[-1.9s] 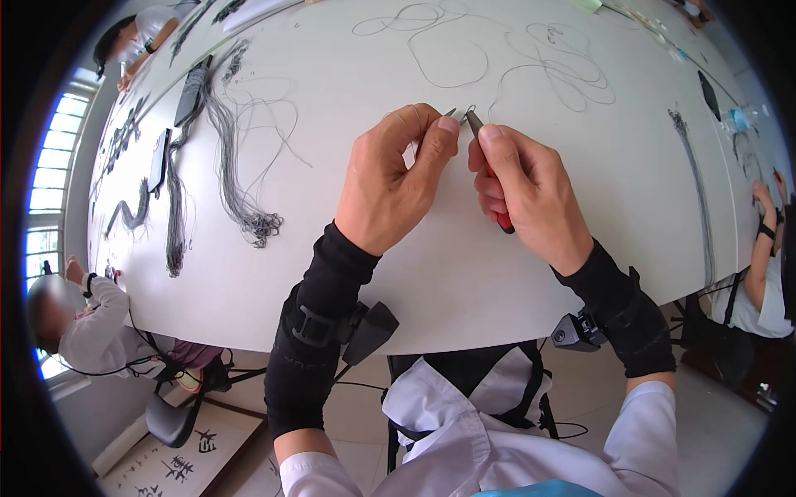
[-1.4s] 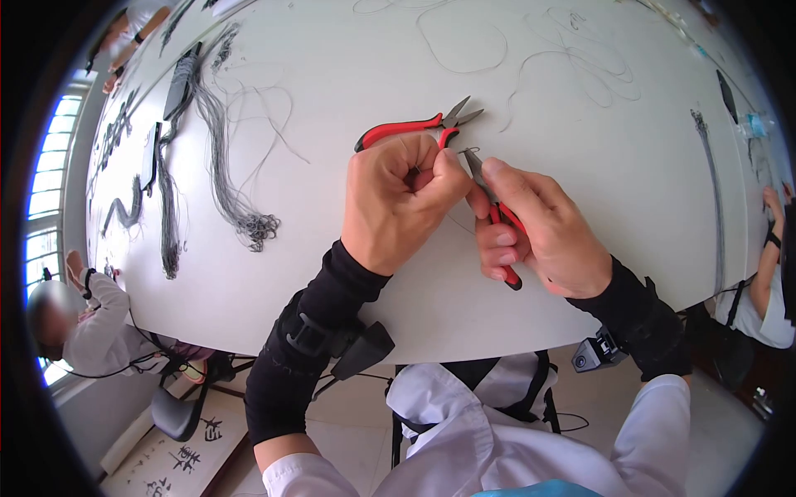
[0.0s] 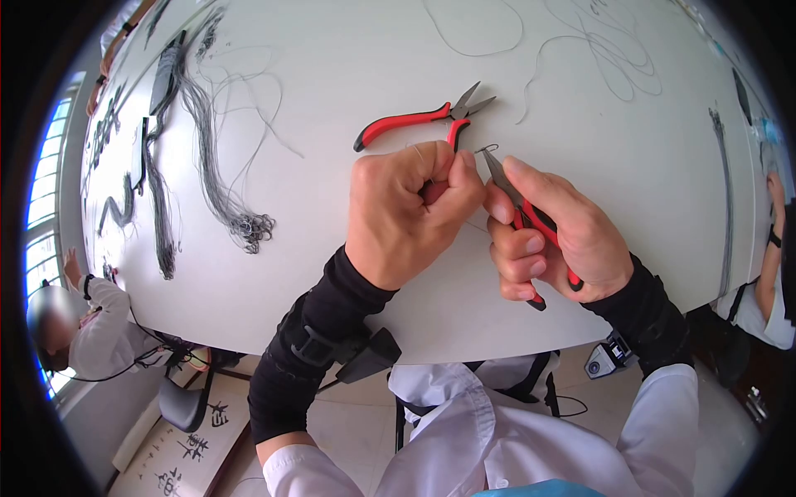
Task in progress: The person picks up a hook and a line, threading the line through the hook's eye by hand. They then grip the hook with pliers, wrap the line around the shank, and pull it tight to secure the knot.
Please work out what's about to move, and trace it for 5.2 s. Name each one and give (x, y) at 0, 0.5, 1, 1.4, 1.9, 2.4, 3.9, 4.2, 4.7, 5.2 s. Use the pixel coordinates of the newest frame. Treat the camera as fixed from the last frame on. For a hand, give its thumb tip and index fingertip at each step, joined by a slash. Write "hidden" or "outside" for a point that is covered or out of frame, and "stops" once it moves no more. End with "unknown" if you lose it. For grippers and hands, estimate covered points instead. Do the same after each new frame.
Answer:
red-handled flat-nose pliers: (522, 211) (521, 209) (586, 158) (548, 181) (562, 173) (705, 112) (607, 154) (611, 160) (603, 167) (664, 157)
fishing hook with thin line: (489, 147) (485, 145) (406, 142) (483, 196) (504, 163) (658, 72) (549, 143) (548, 146) (545, 156) (617, 134)
left hand: (464, 160)/(435, 200) (458, 159)/(425, 194) (394, 141)/(362, 197) (459, 178)/(411, 220) (443, 136)/(473, 153) (256, 75)/(267, 54) (513, 147)/(522, 136) (519, 153)/(514, 141) (527, 169)/(514, 160) (523, 145)/(527, 129)
right hand: (512, 150)/(511, 217) (512, 146)/(509, 211) (592, 101)/(566, 151) (519, 178)/(501, 196) (521, 181)/(515, 188) (665, 85)/(671, 84) (570, 159)/(559, 161) (573, 165)/(567, 165) (564, 166)/(567, 164) (635, 146)/(619, 149)

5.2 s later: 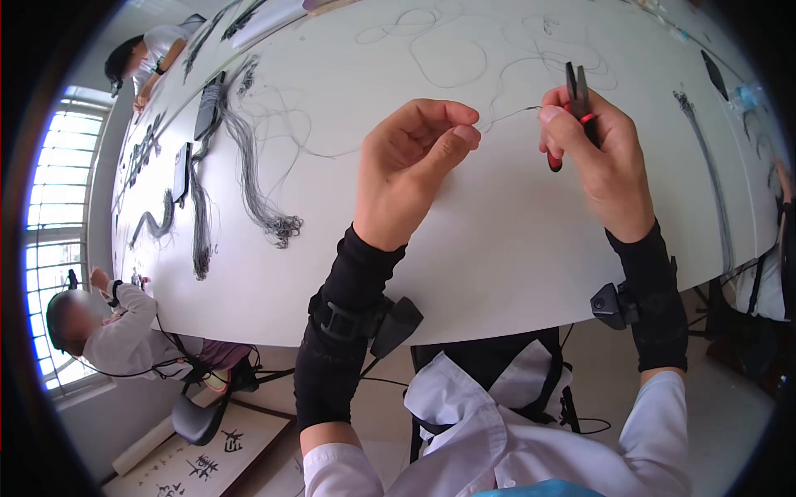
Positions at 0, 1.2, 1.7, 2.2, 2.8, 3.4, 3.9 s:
red-handled flat-nose pliers: (578, 114) hidden (738, 140) (713, 109) (560, 84) (526, 101) (516, 109)
left hand: (466, 130)/(471, 122) (449, 111)/(467, 110) (459, 141)/(464, 116) (448, 118)/(459, 130) (421, 102)/(446, 121) (389, 179)/(354, 135) (268, 271)/(266, 252)

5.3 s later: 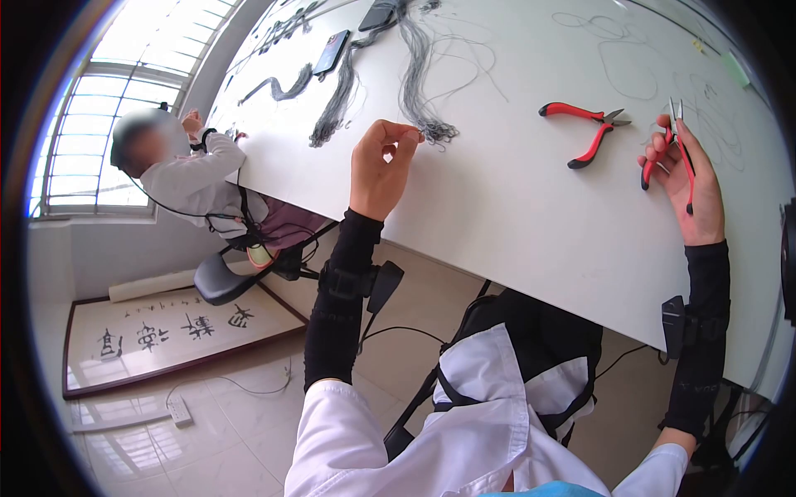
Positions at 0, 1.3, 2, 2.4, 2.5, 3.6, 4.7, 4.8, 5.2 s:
red-handled flat-nose pliers: (674, 137) (674, 139) (555, 130) (450, 114) (452, 112) (511, 129) (746, 265) hidden (724, 166)
fishing hook with thin line: (423, 137) (420, 139) (424, 129) (426, 129) (428, 128) (494, 144) hidden hidden hidden
large bundle of gray lines with hooks: (412, 84) (412, 84) (412, 82) (404, 79) (406, 81) (393, 81) (409, 68) (411, 66) (423, 61)
left hand: (411, 135)/(412, 136) (398, 131)/(406, 131) (413, 123)/(420, 124) (414, 126)/(423, 124) (412, 131)/(420, 123) (459, 151)/(460, 140) (424, 124)/(433, 119) (433, 130)/(440, 123) (428, 81)/(431, 70)
right hand: (680, 122)/(655, 122) (680, 122)/(653, 124) (529, 146)/(535, 135) (430, 128)/(435, 116) (434, 129)/(439, 118) (502, 148)/(500, 135) (769, 278)/(781, 248) unknown

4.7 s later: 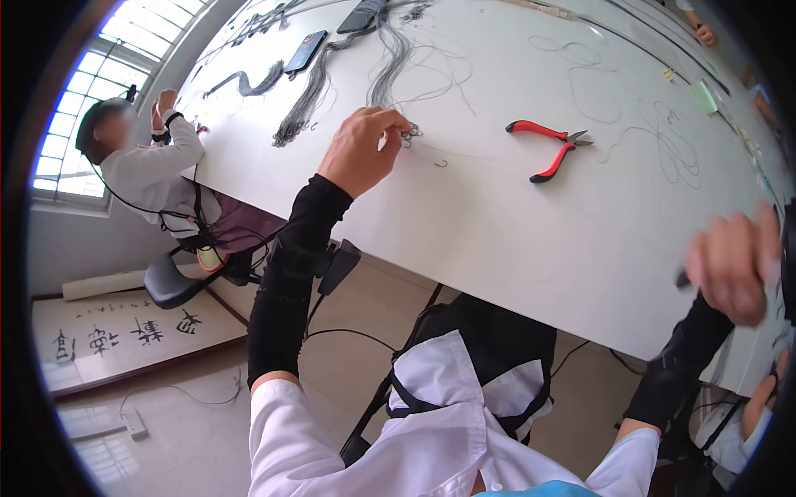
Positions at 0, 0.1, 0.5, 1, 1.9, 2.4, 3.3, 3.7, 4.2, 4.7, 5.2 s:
red-handled flat-nose pliers: (703, 267) (742, 351) (684, 185) (634, 153) (621, 158) (634, 157) (634, 157) (632, 158) (628, 158) stops
large bundle of gray lines with hooks: (387, 75) (389, 73) (403, 70) stops
left hand: (395, 131)/(403, 127) (403, 138)/(410, 131) (406, 90)/(410, 79) (600, 160)/(596, 157) (587, 172)/(585, 167) (592, 150)/(596, 165) (591, 141)/(588, 150) (556, 99)/(576, 132) (592, 175)/(592, 161) (588, 172)/(587, 170) (587, 167)/(590, 176)

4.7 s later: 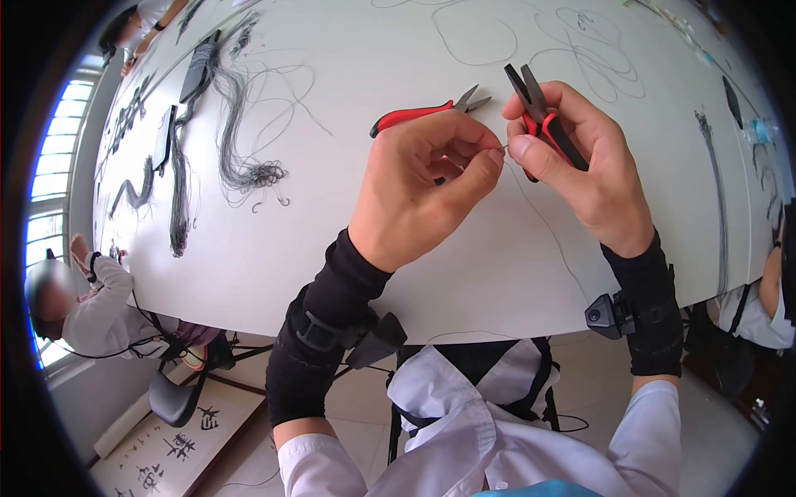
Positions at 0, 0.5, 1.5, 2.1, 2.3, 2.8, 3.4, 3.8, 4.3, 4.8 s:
red-handled flat-nose pliers: (541, 119) (539, 125) (541, 114) (514, 149) (514, 149) (516, 151) (515, 149) (507, 162) (503, 175) (535, 144)
fishing hook with thin line: (505, 148) (503, 152) (492, 123) (472, 108) (471, 106) (473, 105) (472, 104) (470, 106) (468, 111) (460, 125)
left hand: (490, 159)/(488, 152) (485, 157)/(494, 165) (477, 140)/(470, 143) (461, 122)/(456, 133) (461, 124)/(455, 134) (463, 119)/(461, 128) (463, 115)/(463, 129) (457, 117)/(458, 128) (457, 122)/(457, 134) (441, 122)/(447, 133)
right hand: (522, 144)/(511, 118) (518, 149)/(509, 116) (534, 114)/(519, 118) (498, 137)/(497, 146) (495, 137)/(497, 147) (496, 137)/(498, 149) (496, 137)/(497, 150) (494, 139)/(492, 176) (500, 128)/(490, 187) (539, 95)/(520, 147)

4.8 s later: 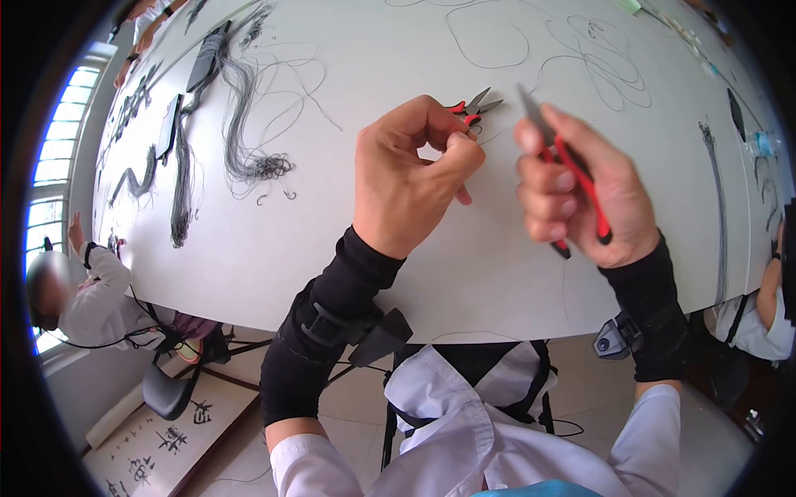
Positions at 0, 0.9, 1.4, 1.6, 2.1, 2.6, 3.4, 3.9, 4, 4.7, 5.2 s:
red-handled flat-nose pliers: (551, 149) (526, 153) (523, 153) (525, 154) (511, 179) (549, 143) (526, 150) (533, 153) (540, 151) (524, 154) (527, 157)
fishing hook with thin line: (476, 127) (493, 107) (491, 108) (495, 109) (482, 119) (487, 103) (495, 102) (500, 100) (512, 93) (499, 101) (502, 105)
left hand: (458, 122)/(463, 133) (482, 112)/(477, 126) (485, 119)/(478, 129) (484, 122)/(480, 124) (474, 137)/(463, 142) (475, 110)/(474, 123) (486, 116)/(477, 122) (488, 120)/(494, 120) (496, 130)/(505, 157) (434, 73)/(470, 86) (434, 87)/(448, 158)
right hand: (557, 102)/(536, 151) (515, 140)/(509, 156) (512, 143)/(509, 154) (515, 146)/(513, 158) (507, 148)/(493, 198) (552, 123)/(527, 150) (520, 140)/(506, 140) (519, 140)/(519, 151) (525, 134)/(522, 150) (513, 139)/(518, 170) (518, 136)/(522, 181)

